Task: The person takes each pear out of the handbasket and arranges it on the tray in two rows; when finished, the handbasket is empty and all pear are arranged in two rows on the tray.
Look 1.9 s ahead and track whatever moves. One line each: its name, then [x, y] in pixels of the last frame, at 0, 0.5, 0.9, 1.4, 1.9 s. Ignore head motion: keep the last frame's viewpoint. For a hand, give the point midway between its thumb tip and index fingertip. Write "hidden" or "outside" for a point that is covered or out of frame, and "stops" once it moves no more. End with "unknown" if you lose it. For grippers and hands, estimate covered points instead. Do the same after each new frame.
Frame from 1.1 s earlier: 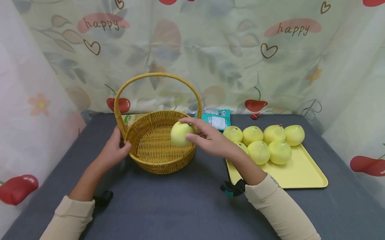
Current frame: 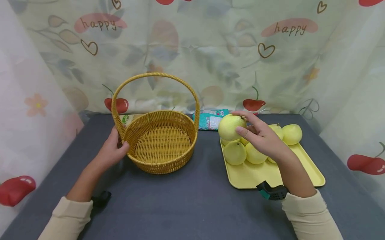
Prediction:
yellow-green pear: [232, 127] [270, 120] [294, 129] [300, 144] [299, 150]
right hand: [233, 121] [271, 112] [289, 119] [295, 135] [294, 141]

